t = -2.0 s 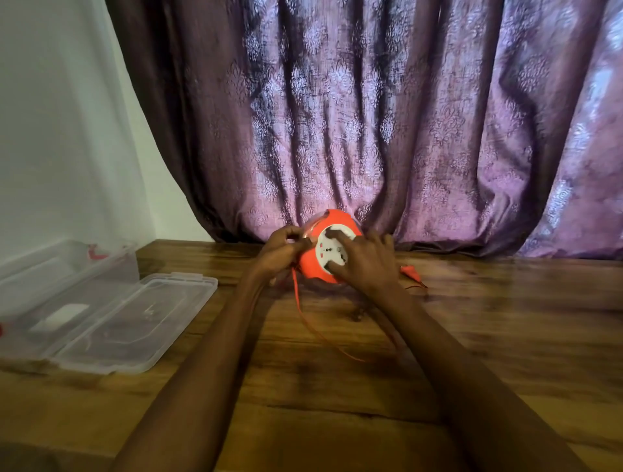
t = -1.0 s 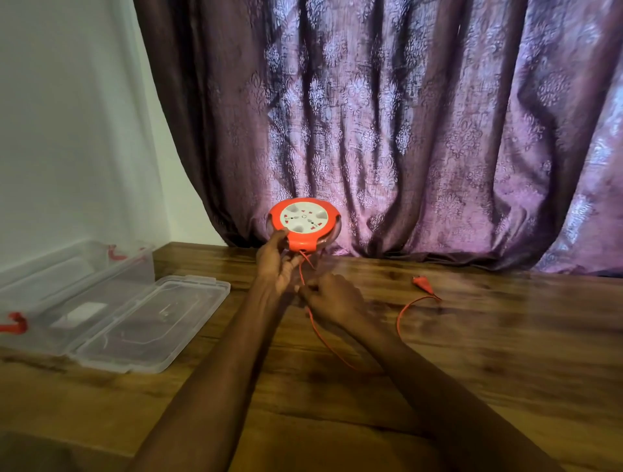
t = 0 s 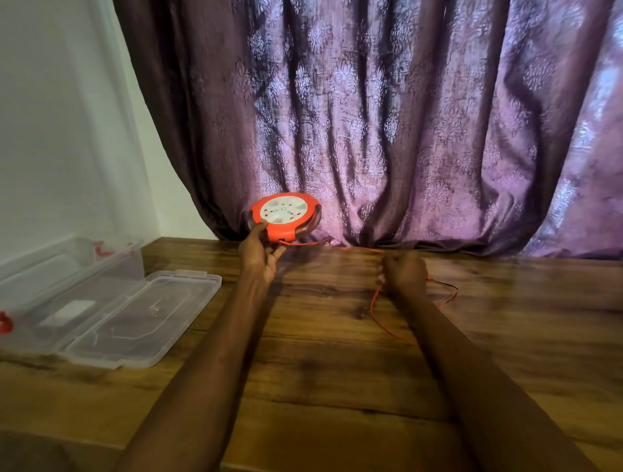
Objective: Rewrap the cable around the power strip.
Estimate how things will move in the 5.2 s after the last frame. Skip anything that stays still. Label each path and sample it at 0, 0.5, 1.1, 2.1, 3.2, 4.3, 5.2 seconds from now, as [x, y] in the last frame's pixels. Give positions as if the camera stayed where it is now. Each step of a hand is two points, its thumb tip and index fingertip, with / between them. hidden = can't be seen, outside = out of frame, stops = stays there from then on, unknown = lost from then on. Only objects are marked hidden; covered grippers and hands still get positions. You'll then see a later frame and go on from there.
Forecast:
round orange power strip reel with cable: [286, 215] [283, 218] [323, 231] [348, 237] [334, 247] [308, 230] [300, 222]
left hand: [270, 224]/[270, 224] [268, 228]/[270, 226] [297, 232]/[296, 230] [337, 245]/[327, 231] [318, 236]/[317, 233] [294, 232]/[292, 231] [278, 228]/[279, 224]
right hand: [387, 259]/[383, 268] [371, 268]/[370, 278] [361, 240]/[355, 223] [336, 245]/[355, 226] [348, 270]/[328, 251] [317, 258]/[318, 253] [365, 267]/[370, 266]

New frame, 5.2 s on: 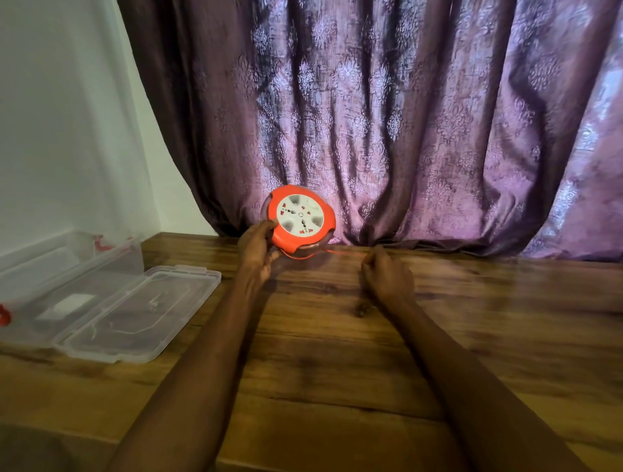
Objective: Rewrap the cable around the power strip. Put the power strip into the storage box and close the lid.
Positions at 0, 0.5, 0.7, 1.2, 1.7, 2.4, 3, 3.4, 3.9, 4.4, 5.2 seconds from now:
round orange power strip reel with cable: [301, 219] [323, 234] [328, 244] [346, 239] [354, 235] [332, 249] [350, 239] [341, 246] [349, 262] [310, 240] [180, 272]
left hand: [279, 225]/[279, 221] [298, 230]/[301, 228] [308, 231]/[310, 228] [328, 236]/[321, 223] [331, 242]/[323, 232] [313, 234]/[316, 230] [331, 240]/[326, 230] [322, 237]/[318, 232] [325, 244]/[328, 241] [197, 219]/[202, 216] [57, 299]/[31, 292]
right hand: [365, 265]/[370, 264] [346, 260]/[341, 237] [344, 266]/[326, 245] [341, 259]/[344, 228] [359, 225]/[358, 243] [344, 266]/[324, 251] [338, 251]/[354, 225] [339, 248]/[351, 234] [363, 246]/[364, 246] [326, 237]/[332, 246] [217, 260]/[223, 269]

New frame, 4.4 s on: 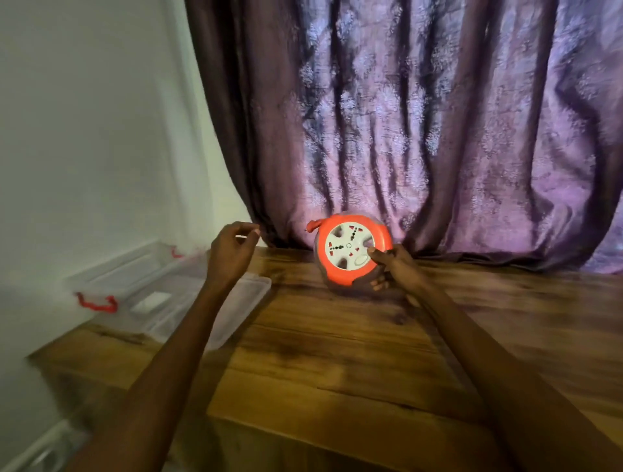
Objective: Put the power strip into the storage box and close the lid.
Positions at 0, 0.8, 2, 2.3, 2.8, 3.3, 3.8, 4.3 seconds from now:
round orange power strip reel with cable: [351, 249] [247, 273] [421, 203] [424, 232] [400, 272] [405, 286] [408, 292] [408, 292]
clear plastic storage box with red latches: [142, 286] [142, 286] [392, 287] [399, 291] [405, 292] [404, 293] stops
clear plastic lid: [222, 311] [222, 311] [222, 311] [222, 311] [222, 311] [222, 311] [222, 311] [206, 307]
left hand: [254, 231]/[257, 228] [148, 294]/[130, 288] [343, 271]/[340, 255] [349, 283]/[350, 257] [365, 274]/[347, 251] [364, 273]/[348, 254] [313, 281]/[302, 272] [241, 315]/[233, 315]
right hand: [366, 248]/[372, 256] [269, 266]/[274, 275] [447, 202]/[448, 209] [450, 219]/[455, 226] [415, 252]/[427, 268] [417, 275]/[431, 270] [398, 251]/[389, 247] [319, 289]/[310, 284]

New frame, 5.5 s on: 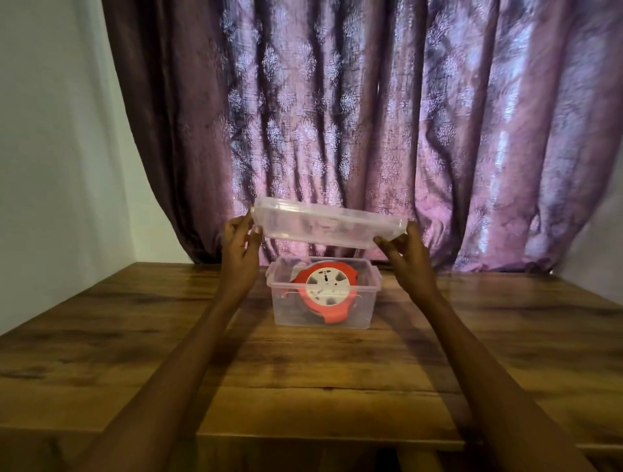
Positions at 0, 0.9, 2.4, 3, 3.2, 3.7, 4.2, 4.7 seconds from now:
round orange power strip reel with cable: [328, 289] [328, 289] [328, 289] [328, 289] [328, 289] [328, 289] [265, 282] [98, 295]
clear plastic storage box with red latches: [324, 293] [324, 293] [324, 293] [324, 293] [324, 293] [324, 293] [254, 296] [88, 313]
clear plastic lid: [328, 224] [324, 269] [325, 270] [325, 270] [325, 270] [325, 270] [254, 269] [93, 284]
left hand: [255, 228]/[252, 212] [272, 272]/[276, 278] [271, 266]/[276, 270] [289, 273]/[285, 262] [287, 277]/[287, 258] [293, 271]/[293, 268] [261, 295]/[244, 287] [108, 312]/[90, 303]
right hand: [377, 237]/[389, 225] [382, 268]/[375, 273] [376, 271]/[368, 278] [361, 275]/[368, 263] [363, 277]/[368, 262] [355, 269]/[367, 257] [301, 274]/[301, 264] [145, 284]/[158, 265]

